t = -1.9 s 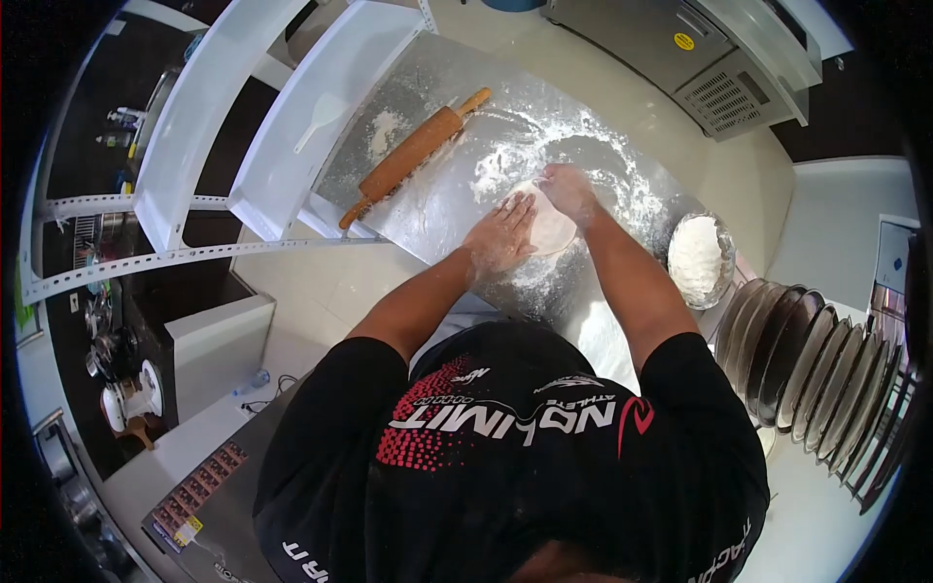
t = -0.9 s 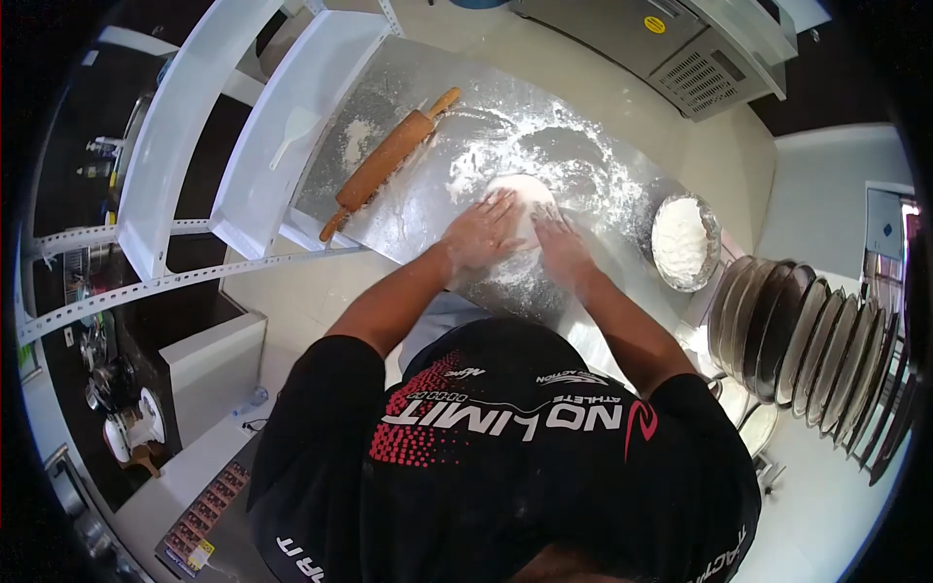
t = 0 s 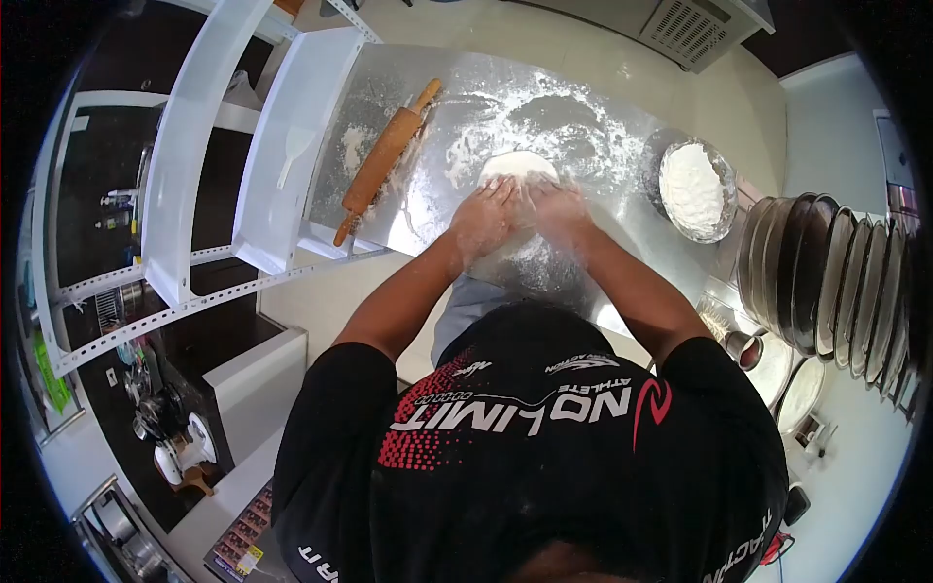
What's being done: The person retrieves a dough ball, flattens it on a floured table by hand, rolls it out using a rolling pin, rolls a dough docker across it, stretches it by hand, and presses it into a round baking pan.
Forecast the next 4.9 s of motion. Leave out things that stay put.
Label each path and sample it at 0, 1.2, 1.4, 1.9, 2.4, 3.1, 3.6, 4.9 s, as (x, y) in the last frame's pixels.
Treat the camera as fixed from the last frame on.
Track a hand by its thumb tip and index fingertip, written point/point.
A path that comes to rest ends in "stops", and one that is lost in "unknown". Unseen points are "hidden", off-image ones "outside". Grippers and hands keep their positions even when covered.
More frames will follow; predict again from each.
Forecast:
round white pizza dough: (519, 184) (518, 186) (511, 190) (474, 185) (518, 191) (517, 166) (490, 171) (519, 185)
wooden rolling pin: (382, 160) (382, 160) (382, 160) (422, 162) (424, 163) (387, 150) (387, 150) (425, 162)
left hand: (515, 220)/(515, 188) (501, 247)/(511, 219) (450, 200)/(454, 167) (414, 175)/(433, 132) (411, 183)/(423, 153) (431, 161)/(441, 150) (459, 160)/(476, 152) (419, 176)/(440, 140)
right hand: (540, 209)/(531, 187) (543, 241)/(530, 219) (519, 218)/(511, 191) (492, 134)/(491, 112) (565, 203)/(571, 202) (528, 170)/(533, 172) (515, 167)/(516, 167) (514, 155)/(506, 129)

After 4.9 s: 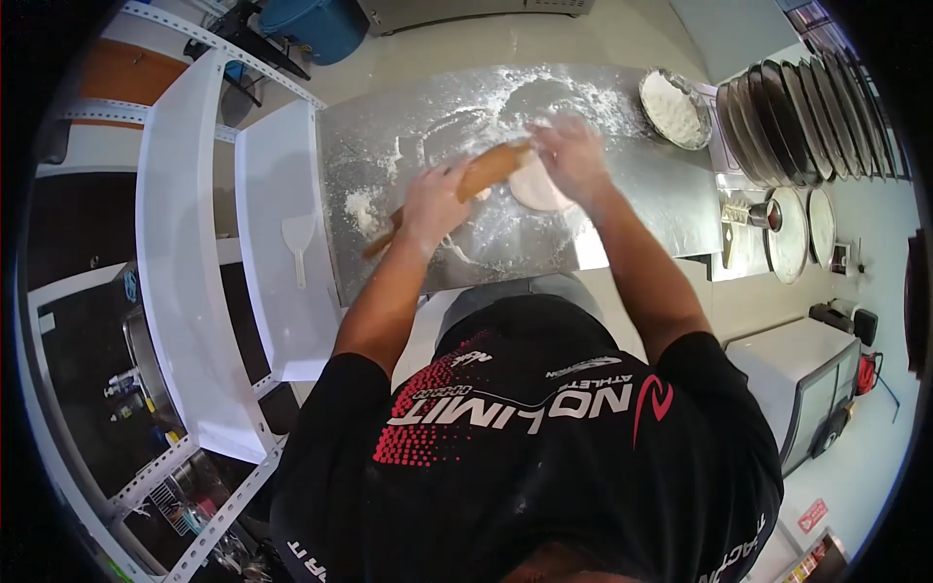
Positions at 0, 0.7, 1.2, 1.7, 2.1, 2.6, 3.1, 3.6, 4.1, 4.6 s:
wooden rolling pin: (465, 184) (543, 131) (536, 127) (521, 133) (558, 173) (568, 201) (537, 215) (525, 224) (550, 225) (546, 163)
left hand: (459, 203)/(461, 161) (474, 130)/(473, 121) (463, 139)/(459, 126) (447, 159)/(439, 145) (478, 191)/(471, 175) (488, 196)/(490, 182) (473, 159)/(491, 149) (476, 153)/(493, 147) (473, 188)/(484, 176) (488, 210)/(482, 199)
right hand: (549, 141)/(529, 122) (607, 126)/(612, 138) (590, 95)/(600, 107) (567, 91)/(574, 95) (608, 136)/(614, 140) (629, 181)/(632, 186) (603, 240)/(605, 250) (589, 258)/(589, 265) (620, 226)/(623, 232) (579, 108)/(583, 110)

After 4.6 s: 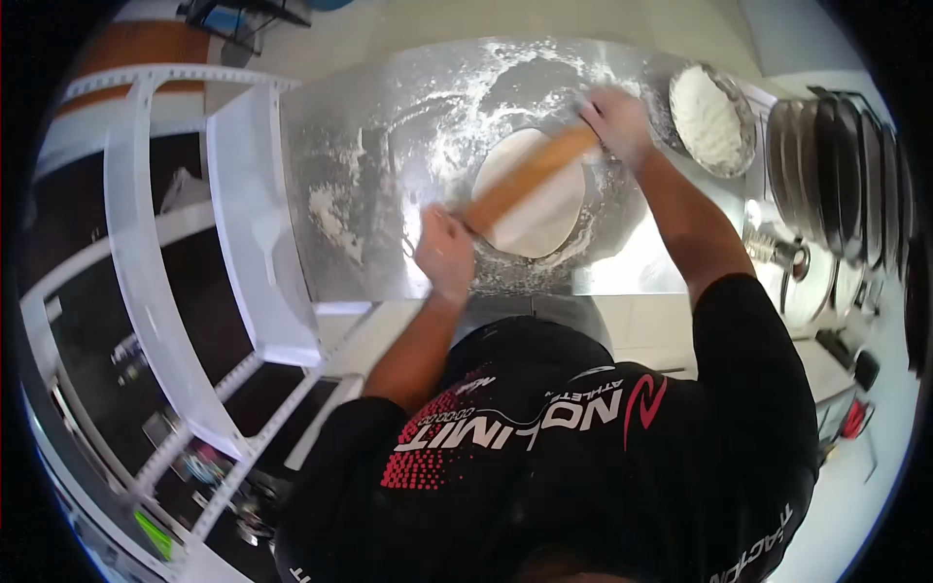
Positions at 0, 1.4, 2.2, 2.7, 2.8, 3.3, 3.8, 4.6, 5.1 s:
wooden rolling pin: (529, 175) (533, 191) (541, 188) (535, 155) (512, 205) (456, 145) (476, 164) (529, 244) (525, 167)
left hand: (453, 225)/(447, 213) (433, 161)/(434, 149) (490, 104)/(494, 99) (444, 104)/(447, 96) (421, 172)/(423, 168) (377, 204)/(369, 196) (397, 218)/(390, 213) (442, 270)/(437, 266) (437, 129)/(441, 118)
right hand: (585, 104)/(592, 105) (618, 182)/(623, 189) (607, 244)/(604, 256) (625, 174)/(626, 185) (604, 211)/(607, 219) (509, 65)/(518, 66) (530, 92)/(540, 93) (590, 179)/(592, 177) (615, 191)/(616, 200)

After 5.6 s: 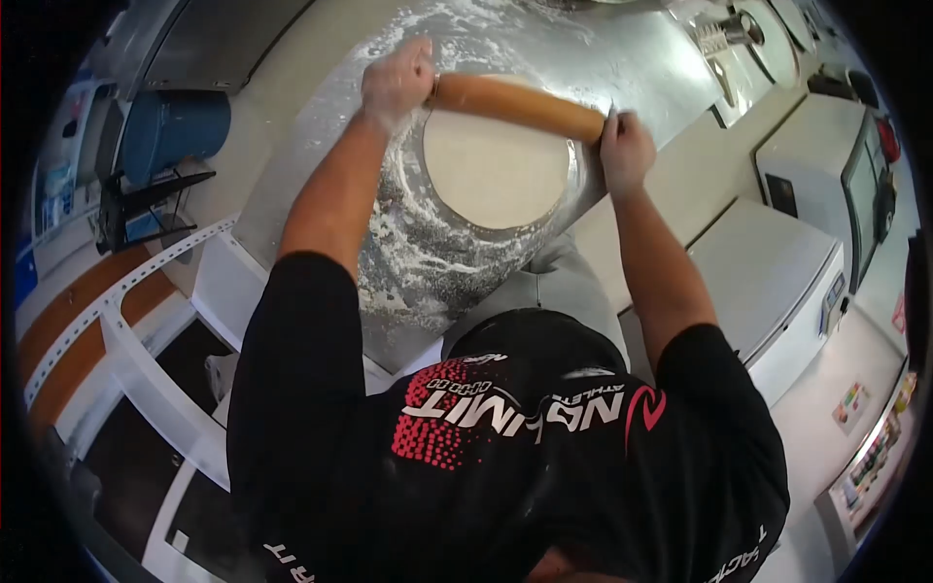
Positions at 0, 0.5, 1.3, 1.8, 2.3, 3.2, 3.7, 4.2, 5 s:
wooden rolling pin: (520, 105) (507, 145) (495, 161) (430, 164) (442, 151) (562, 192) (483, 130) (510, 101) (508, 223)
left hand: (418, 66)/(421, 55) (400, 109)/(405, 93) (397, 203)/(395, 196) (417, 260)/(413, 263) (411, 245)/(411, 249) (497, 261)/(494, 262) (376, 156)/(378, 142) (409, 73)/(411, 70) (407, 221)/(409, 215)
right hand: (611, 116)/(615, 129) (596, 146)/(601, 154) (566, 98)/(577, 105) (399, 62)/(405, 58) (444, 61)/(451, 56) (582, 100)/(589, 98) (573, 80)/(581, 95) (604, 98)/(610, 112) (592, 171)/(601, 176)

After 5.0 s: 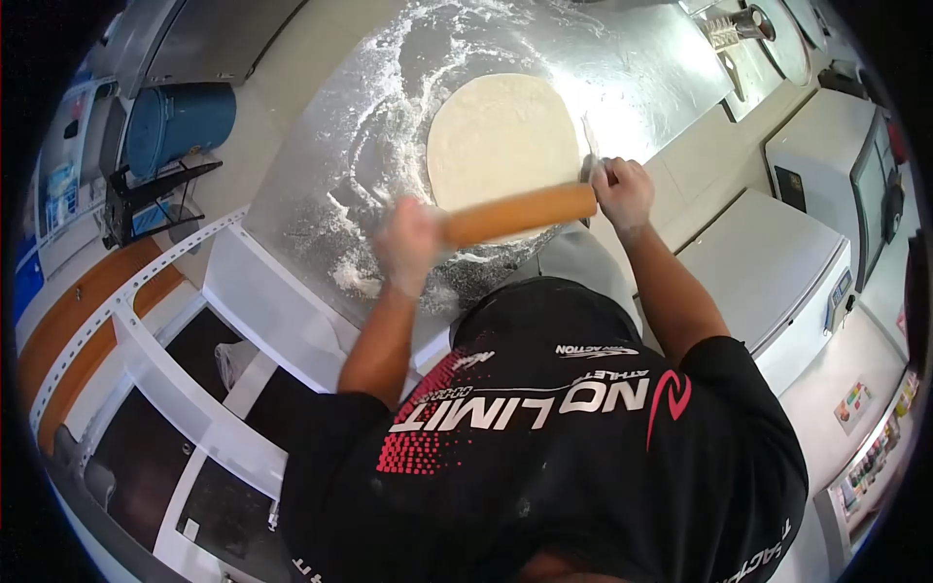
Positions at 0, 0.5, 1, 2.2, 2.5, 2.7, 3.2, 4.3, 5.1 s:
wooden rolling pin: (518, 214) (468, 157) (439, 140) (510, 90) (495, 220) (506, 107) (516, 179) (552, 154) (343, 315)
left hand: (418, 212)/(419, 206) (436, 244)/(432, 245) (410, 232)/(402, 233) (406, 69)/(402, 69) (396, 193)/(398, 194) (399, 88)/(395, 93) (421, 217)/(422, 225) (523, 243)/(523, 246) (390, 362)/(388, 354)
right hand: (601, 164)/(610, 168) (467, 57)/(481, 55) (449, 51)/(466, 49) (605, 87)/(613, 106) (583, 208)/(590, 221) (601, 106)/(607, 120) (584, 106)/(593, 112) (537, 60)/(532, 54) (481, 255)/(462, 254)

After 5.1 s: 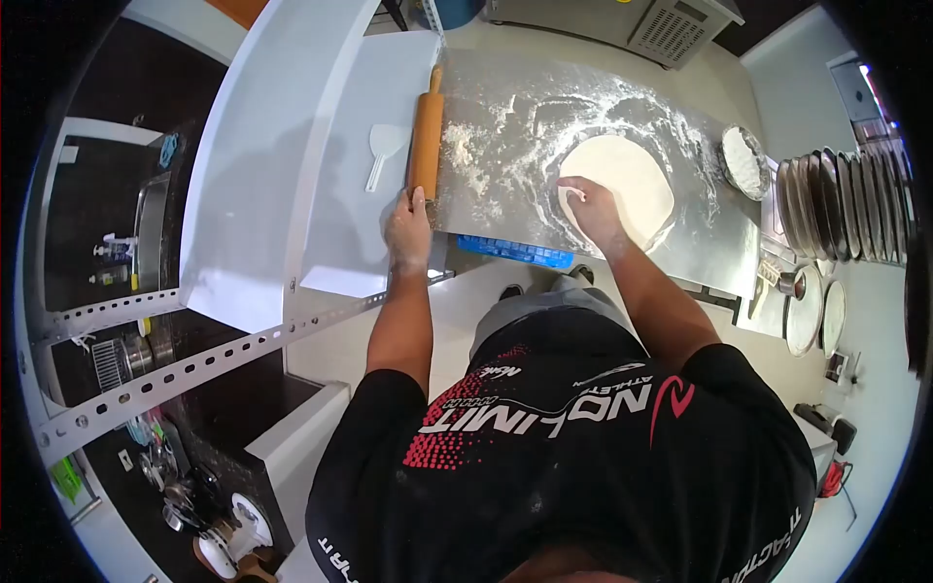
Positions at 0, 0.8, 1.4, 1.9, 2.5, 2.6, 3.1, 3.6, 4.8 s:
wooden rolling pin: (426, 147) (458, 146) stops
white spiked dough docker: (765, 275) (765, 275) (774, 270) (624, 233) (645, 246) (622, 223) (636, 238) hidden (733, 254)
left hand: (419, 199)/(414, 201) (696, 281)/(716, 278) (717, 295)/(723, 285) (591, 242)/(597, 233) (495, 261)/(471, 249) (471, 265)/(447, 259) (308, 346)/(308, 363) (562, 234)/(571, 224) (611, 206)/(621, 196)
right hand: (575, 199)/(561, 190) (735, 286)/(739, 266) (761, 303)/(763, 300) (655, 260)/(654, 237) (658, 281)/(666, 256) (636, 253)/(641, 234) (652, 271)/(658, 248) (659, 284)/(664, 263) (734, 284)/(738, 272)

